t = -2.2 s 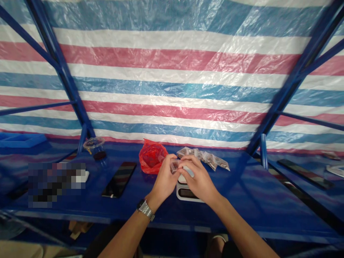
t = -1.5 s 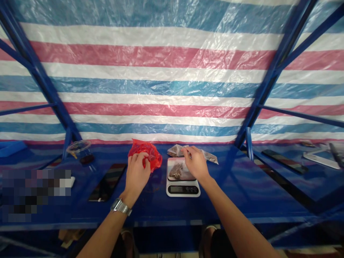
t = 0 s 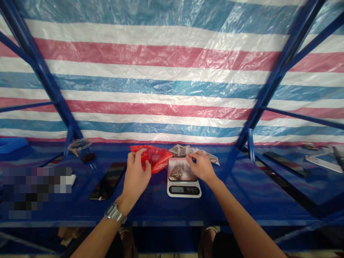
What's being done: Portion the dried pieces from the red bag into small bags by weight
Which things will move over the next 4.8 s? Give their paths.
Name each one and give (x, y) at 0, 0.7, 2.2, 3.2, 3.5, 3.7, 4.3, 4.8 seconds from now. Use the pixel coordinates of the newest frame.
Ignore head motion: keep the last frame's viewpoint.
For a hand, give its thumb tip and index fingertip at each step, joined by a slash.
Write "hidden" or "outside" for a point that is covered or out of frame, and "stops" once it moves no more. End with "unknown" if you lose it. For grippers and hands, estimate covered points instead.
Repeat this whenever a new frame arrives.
small clear zip bag: (180, 170) (177, 170) (179, 167) (182, 168) (181, 169) (183, 169) (215, 156) (213, 163)
left hand: (146, 162)/(146, 150) (174, 163)/(175, 161) (177, 158)/(177, 161) (181, 161)/(180, 163) (180, 161)/(179, 163) (182, 165)/(181, 167) (178, 164)/(184, 163) (158, 164)/(161, 160)
right hand: (187, 157)/(186, 157) (176, 159)/(175, 160) (181, 159)/(184, 151) (186, 159)/(187, 152) (181, 160)/(183, 151) (181, 160)/(182, 152) (210, 152)/(209, 146) (170, 163)/(163, 157)

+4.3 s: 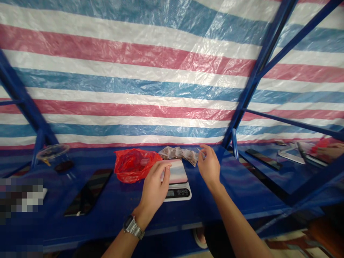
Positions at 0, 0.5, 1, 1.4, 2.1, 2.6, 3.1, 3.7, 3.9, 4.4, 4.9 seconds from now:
small clear zip bag: (203, 157) (201, 164) (201, 164) (199, 159) (166, 172) (164, 172) (145, 156) (134, 159) (129, 163) (127, 166) (124, 160)
small clear plastic cup: (144, 162) (144, 162) (144, 162) (144, 162) (144, 162) (144, 162) hidden hidden hidden hidden (143, 154)
left hand: (167, 168)/(173, 166) (146, 169)/(150, 164) (154, 170)/(155, 167) (149, 165)/(146, 155) (166, 169)/(166, 170) (159, 165)/(160, 170) (135, 156)/(138, 156) (141, 167)/(140, 155) (139, 166)/(135, 157) (138, 170)/(134, 158) (136, 162)/(132, 155)
right hand: (199, 153)/(198, 147) (159, 167)/(151, 160) (170, 161)/(158, 154) (193, 161)/(194, 155) (164, 173)/(168, 165) (167, 161)/(169, 156) (150, 153)/(156, 148) (139, 160)/(134, 153) (141, 153)/(137, 153) (142, 161)/(141, 158) (144, 153)/(145, 153)

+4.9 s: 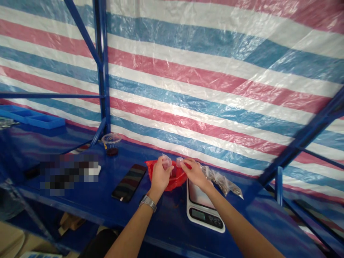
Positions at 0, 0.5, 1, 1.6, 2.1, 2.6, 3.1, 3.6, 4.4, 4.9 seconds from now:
small clear zip bag: (167, 163) (171, 161) (175, 165) (174, 164) (173, 164) (174, 161) (175, 165) (178, 165) (197, 176) (210, 182)
small clear plastic cup: (180, 162) (225, 188) (233, 199) hidden hidden hidden (233, 189) (238, 203) stops
left hand: (171, 167)/(169, 160) (171, 165)/(167, 155) (173, 160)/(160, 151) (168, 159)/(162, 156) (171, 164)/(167, 154) (174, 164)/(170, 153) (172, 163)/(166, 152) (174, 162)/(166, 152) (191, 170)/(183, 158) (198, 179)/(190, 164)
right hand: (181, 161)/(179, 162) (226, 190)/(227, 187) (234, 203)/(231, 195) (223, 187)/(220, 179) (224, 181)/(217, 174) (227, 182)/(218, 175) (238, 185)/(229, 179) (197, 181)/(190, 177) (191, 178)/(189, 177) (209, 181)/(205, 180)

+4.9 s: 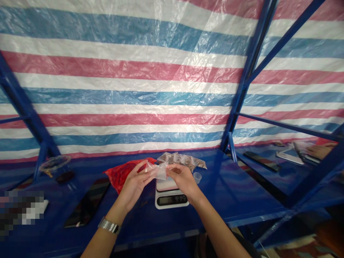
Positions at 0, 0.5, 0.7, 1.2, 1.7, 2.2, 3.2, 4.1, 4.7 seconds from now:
small clear zip bag: (157, 171) (173, 178) (174, 178) (208, 185) stops
small clear zip bag: (200, 163) (200, 163) (200, 163) (200, 163) (198, 162) (206, 162) (160, 179) (162, 176) (160, 171)
left hand: (153, 172)/(149, 160) (168, 178)/(167, 176) (169, 178)/(167, 174) (163, 176)/(162, 174) (162, 176)/(160, 175) (161, 176)/(160, 175) (163, 174)/(163, 182) (161, 179)/(158, 188) (165, 177)/(160, 163)
right hand: (165, 169)/(164, 170) (177, 173)/(176, 178) (181, 171)/(181, 176) (214, 174)/(210, 175) (192, 162)/(191, 164) (196, 163)/(194, 157) (160, 178)/(163, 169) (169, 172)/(169, 161) (167, 164)/(169, 159)

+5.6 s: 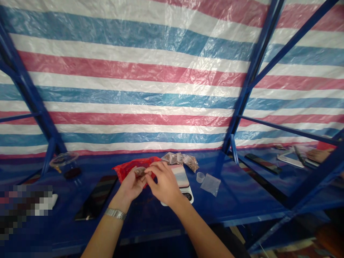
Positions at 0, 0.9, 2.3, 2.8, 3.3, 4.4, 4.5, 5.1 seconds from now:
red plastic bag: (134, 170) (134, 170) (143, 169) (145, 168) (145, 168) (145, 168) (145, 168) (143, 172)
small clear zip bag: (140, 172) (141, 169) (138, 165) (144, 165) (146, 166) (202, 152) (207, 156) (151, 158)
left hand: (142, 170)/(141, 169) (147, 171)/(143, 158) (142, 165)/(137, 158) (143, 168)/(142, 158) (145, 168)/(144, 158) (144, 164)/(136, 153) (146, 164)/(139, 154) (131, 168)/(132, 160)
right hand: (149, 175)/(144, 173) (146, 166)/(140, 161) (157, 158)/(154, 153) (148, 166)/(148, 159) (150, 167)/(146, 163) (205, 156)/(206, 154) (211, 159)/(212, 157) (160, 157)/(156, 154)

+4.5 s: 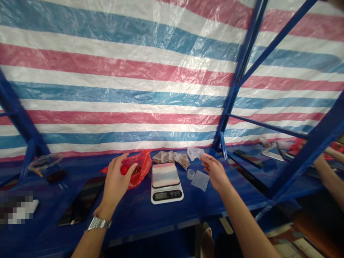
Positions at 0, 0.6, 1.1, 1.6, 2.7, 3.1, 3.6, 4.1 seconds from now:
small clear zip bag: (195, 153) (137, 157) (143, 151) (202, 176) (202, 179) (205, 177) stops
small clear zip bag: (183, 161) (183, 161) (183, 161) (183, 161) (183, 161) (183, 159) (167, 160) (154, 167)
left hand: (135, 163)/(129, 154) (120, 168)/(121, 160) (133, 168)/(128, 156) (121, 165)/(119, 157) (124, 166)/(123, 158) (122, 167)/(124, 161) (151, 171)/(153, 169) (150, 167)/(151, 171)
right hand: (200, 156)/(201, 154) (150, 156)/(146, 153) (158, 153)/(158, 149) (208, 169)/(206, 166) (201, 175)/(199, 166) (179, 164)/(179, 167) (172, 168)/(166, 163) (160, 175)/(153, 170)

